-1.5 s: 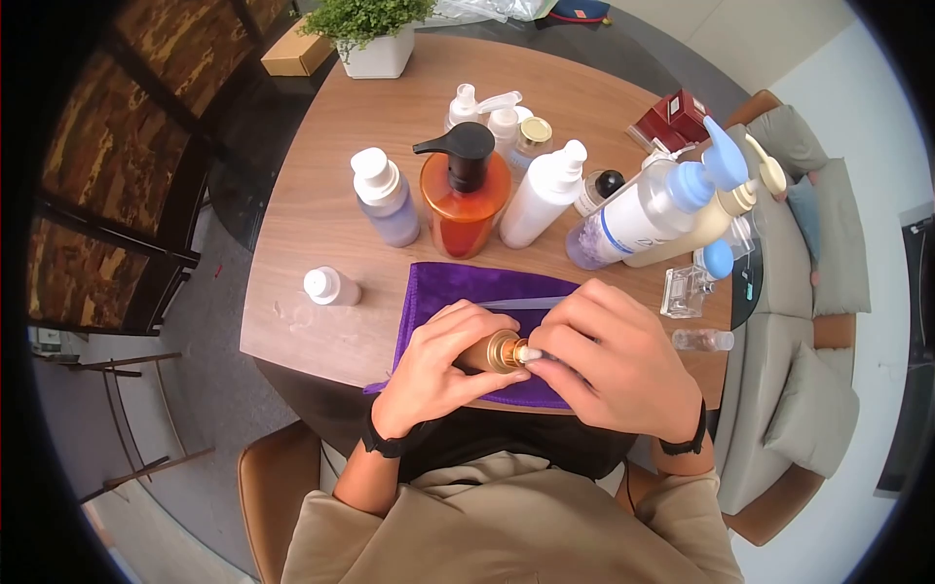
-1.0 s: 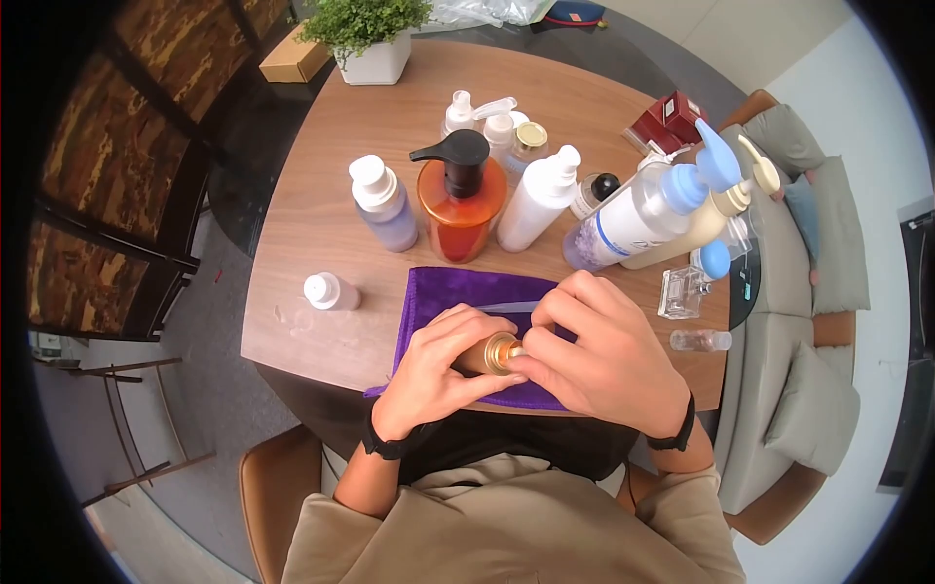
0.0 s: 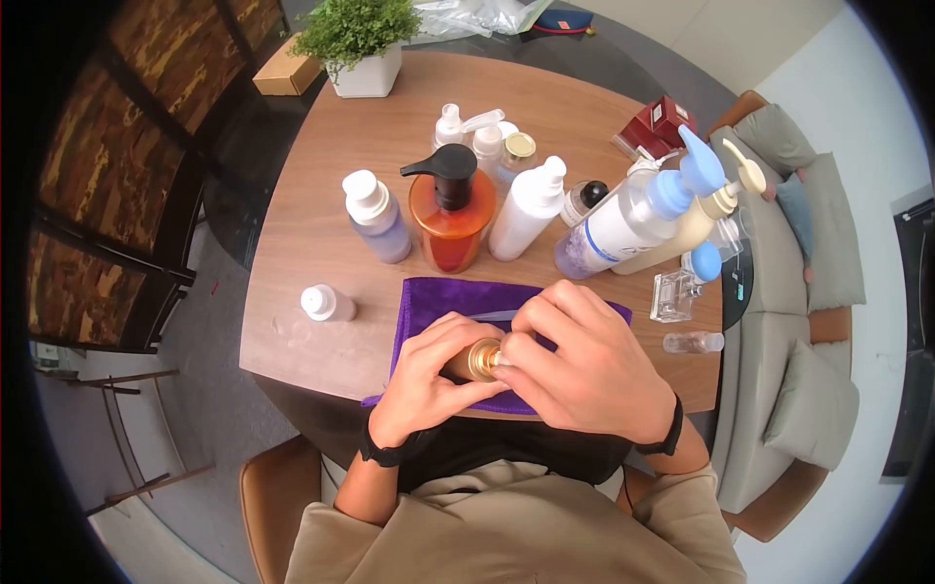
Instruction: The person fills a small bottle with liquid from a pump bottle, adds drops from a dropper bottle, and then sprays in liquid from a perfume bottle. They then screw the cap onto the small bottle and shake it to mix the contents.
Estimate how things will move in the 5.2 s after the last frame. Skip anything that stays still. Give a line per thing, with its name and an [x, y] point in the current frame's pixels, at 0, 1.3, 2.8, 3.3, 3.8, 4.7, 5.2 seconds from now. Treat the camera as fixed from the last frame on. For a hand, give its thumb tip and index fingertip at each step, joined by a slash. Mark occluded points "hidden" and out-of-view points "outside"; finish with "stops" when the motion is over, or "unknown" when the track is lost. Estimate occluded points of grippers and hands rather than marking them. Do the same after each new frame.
brown dropper bottle with gold cap: [478, 359] [675, 305] stops
orange bottle with black pump: [451, 213] [451, 213] [451, 213] [451, 234] [579, 331] [569, 378] [561, 379]
small clear plastic bottle: hidden [548, 370] [548, 370] [501, 362] [477, 369] [509, 363] [508, 361]
left hand: [509, 384]/[497, 340] [514, 386]/[501, 338] [514, 384]/[503, 335] [511, 385]/[502, 341] [494, 399]/[481, 346] [527, 387]/[518, 334] [522, 385]/[516, 331]
right hand: [509, 373]/[526, 359] [710, 299]/[726, 303] [501, 260]/[487, 162] [463, 246]/[450, 185] [606, 351]/[653, 288] [582, 386]/[578, 341] [584, 378]/[578, 345]

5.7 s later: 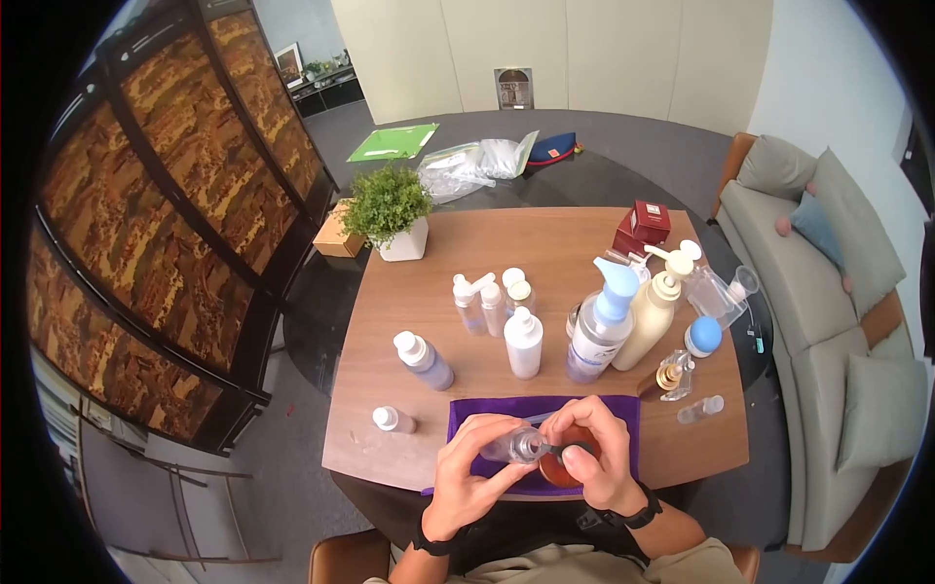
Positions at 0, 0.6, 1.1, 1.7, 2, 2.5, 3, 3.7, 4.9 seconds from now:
orange bottle with black pump: [565, 458] [565, 460] [565, 461] [566, 459] [566, 456] [559, 446] [474, 376] [472, 357] [480, 346]
blue bottle with white pump top: [424, 361] [424, 361] [424, 361] [424, 361] [424, 361] [424, 361] [424, 361] [424, 361] [438, 387]
small clear plastic bottle: [513, 445] [514, 444] [517, 444] [514, 444] [510, 446] [480, 449] [476, 452] [475, 454] [468, 462]
left hand: [532, 464]/[515, 425] [533, 462]/[514, 423] [534, 463]/[516, 425] [534, 460]/[518, 423] [528, 460]/[511, 425] [497, 462]/[476, 430] [492, 460]/[473, 435] [493, 458]/[475, 435] [495, 462]/[484, 444]
right hand: [560, 450]/[556, 429] [564, 449]/[556, 428] [564, 449]/[556, 427] [568, 449]/[559, 428] [570, 452]/[560, 428] [559, 453]/[561, 417] [480, 370]/[468, 324] [466, 341]/[455, 306] [438, 412]/[427, 364]

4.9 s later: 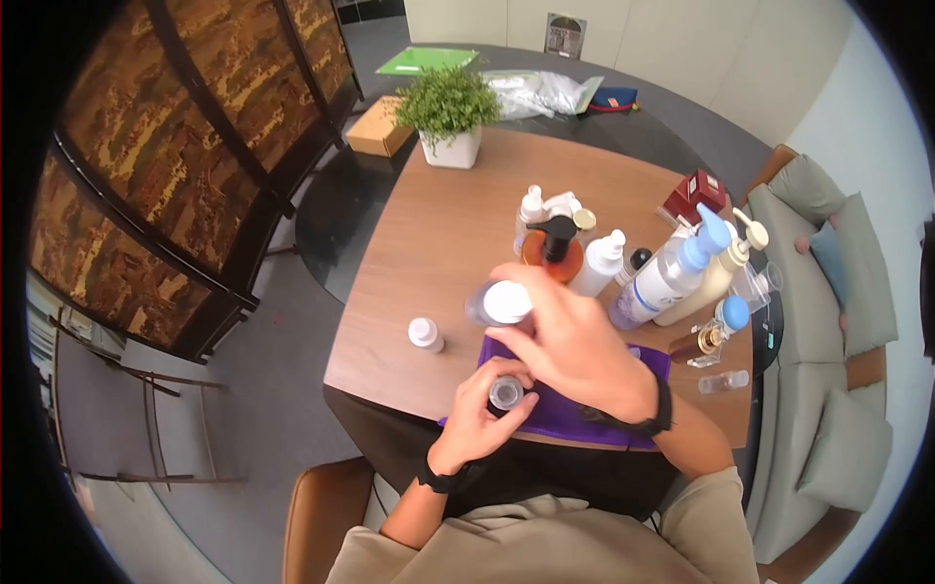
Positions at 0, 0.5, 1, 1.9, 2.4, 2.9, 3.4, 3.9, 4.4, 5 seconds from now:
blue bottle with white pump top: [497, 304] [602, 394] [584, 402] [572, 401] [571, 399] [571, 398] [574, 396] [587, 368] [487, 298] [484, 288]
small clear plastic bottle: [504, 394] [528, 396] [533, 401] [531, 400] [529, 398] [530, 396] [527, 391] [487, 394] [473, 387] [482, 388]
left hand: [532, 398]/[526, 375] [552, 403]/[550, 370] [571, 418]/[551, 379] [568, 419]/[539, 390] [567, 419]/[538, 388] [568, 418]/[541, 387] [563, 415]/[537, 384] [521, 410]/[499, 389] [497, 398]/[488, 388] [511, 398]/[496, 386]
right hand: [502, 331]/[505, 272] [581, 408]/[596, 370] [574, 410]/[569, 390] [560, 395]/[563, 396] [565, 396]/[562, 394] [561, 392]/[564, 393] [555, 416]/[561, 387] [568, 402]/[581, 345] [480, 323]/[487, 275] [504, 330]/[510, 283]

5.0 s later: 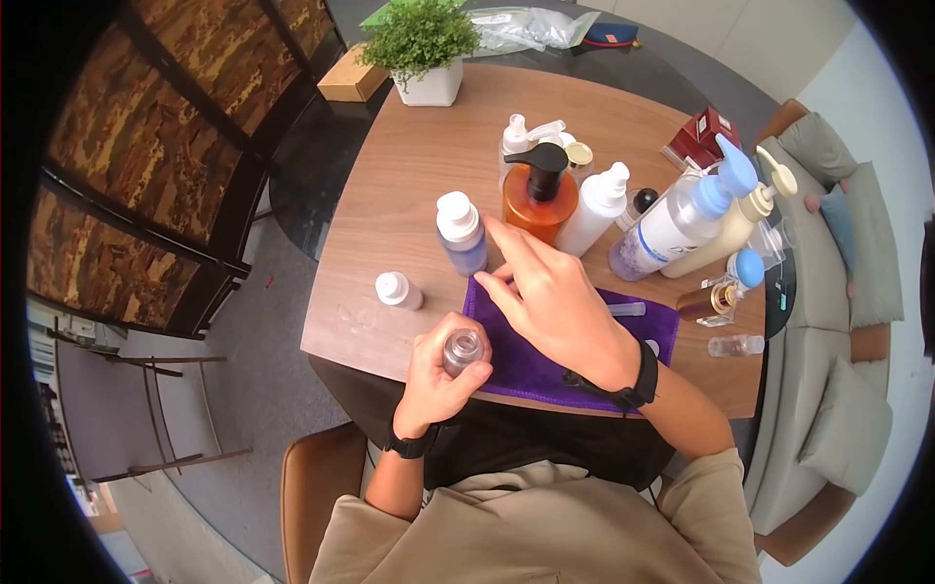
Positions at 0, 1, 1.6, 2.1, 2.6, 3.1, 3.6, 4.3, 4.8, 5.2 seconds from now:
small clear plastic bottle: [463, 350] [465, 349] [567, 364] [573, 374] [578, 369] [567, 372] [564, 367] [595, 341] [638, 328] [657, 343]
small clear screw cap: [652, 347] [652, 347] [635, 360] [610, 370] [611, 365] [598, 368] [593, 362] [643, 332] [687, 349] [702, 313]
left hand: [496, 362]/[480, 347] [501, 357]/[481, 344] [588, 382]/[570, 348] [595, 393]/[584, 358] [591, 393]/[584, 351] [582, 390]/[578, 353] [581, 386]/[577, 348] [588, 378]/[577, 324] [551, 358]/[540, 289] [556, 352]/[550, 344]
right hand: [485, 283]/[490, 227] [571, 423]/[569, 368] [638, 375]/[636, 347] [608, 388]/[611, 350] [613, 390]/[621, 350] [603, 393]/[619, 358] [596, 385]/[609, 348] [610, 370]/[630, 317] [624, 377]/[638, 314] [637, 358]/[660, 304]

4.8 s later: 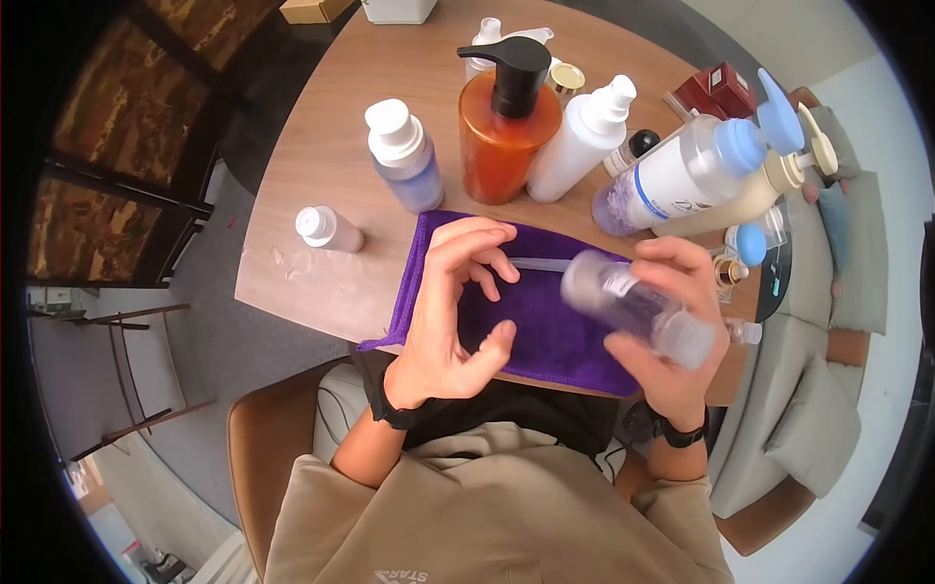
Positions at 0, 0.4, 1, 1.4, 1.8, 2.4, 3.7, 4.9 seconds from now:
small clear plastic bottle: [625, 301] [646, 322] [632, 302] [587, 311] [597, 279] [598, 297] [597, 327] [588, 336]
small clear screw cap: [685, 339] [710, 291] [689, 279] [618, 294] [621, 306] [622, 296] [623, 301] [616, 313]
left hand: [510, 323]/[501, 236] [518, 317]/[510, 306] [526, 314]/[507, 337] [519, 296]/[497, 341] [516, 294]/[485, 334] [512, 295]/[474, 337] unknown
right hand: [600, 359]/[627, 283] [618, 337]/[656, 273] [619, 326]/[644, 260] [571, 333]/[585, 269] [584, 336]/[591, 271] [585, 328]/[591, 267] [584, 346]/[591, 287] [579, 364]/[587, 299]

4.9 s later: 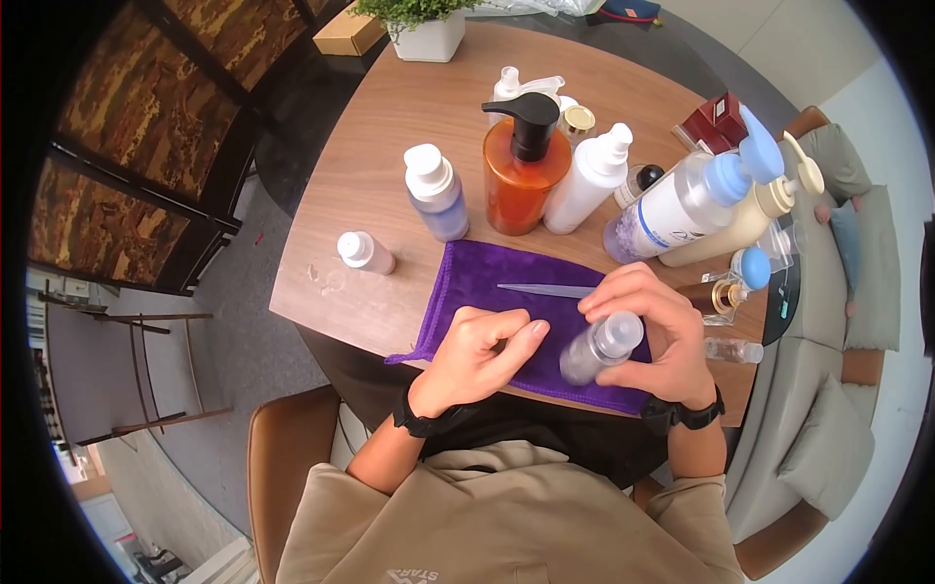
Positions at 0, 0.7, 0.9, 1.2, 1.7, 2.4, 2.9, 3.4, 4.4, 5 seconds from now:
small clear plastic bottle: [595, 352] [592, 334] [586, 341] [584, 343] [603, 350] [592, 348] [588, 331] [592, 344] [572, 349] [370, 300]
small clear screw cap: [619, 331] [625, 333] [621, 344] [619, 339] [645, 328] [622, 347] [603, 364] [625, 345] [610, 360] [355, 283]
left hand: [543, 326]/[506, 350] [541, 330]/[506, 351] [566, 371]/[547, 324] [569, 377]/[565, 326] [548, 339]/[534, 277] [538, 324]/[539, 284] [540, 325]/[541, 286] [542, 328]/[542, 288] [559, 369]/[564, 318] [393, 325]/[368, 302]
right hand: [587, 378]/[593, 319] [592, 373]/[593, 308] [588, 380]/[586, 312] [586, 384]/[584, 314] [585, 373]/[585, 315] [583, 366]/[573, 318] [582, 367]/[571, 318] [581, 366]/[576, 312] [572, 388]/[565, 323] [627, 418]/[628, 386]

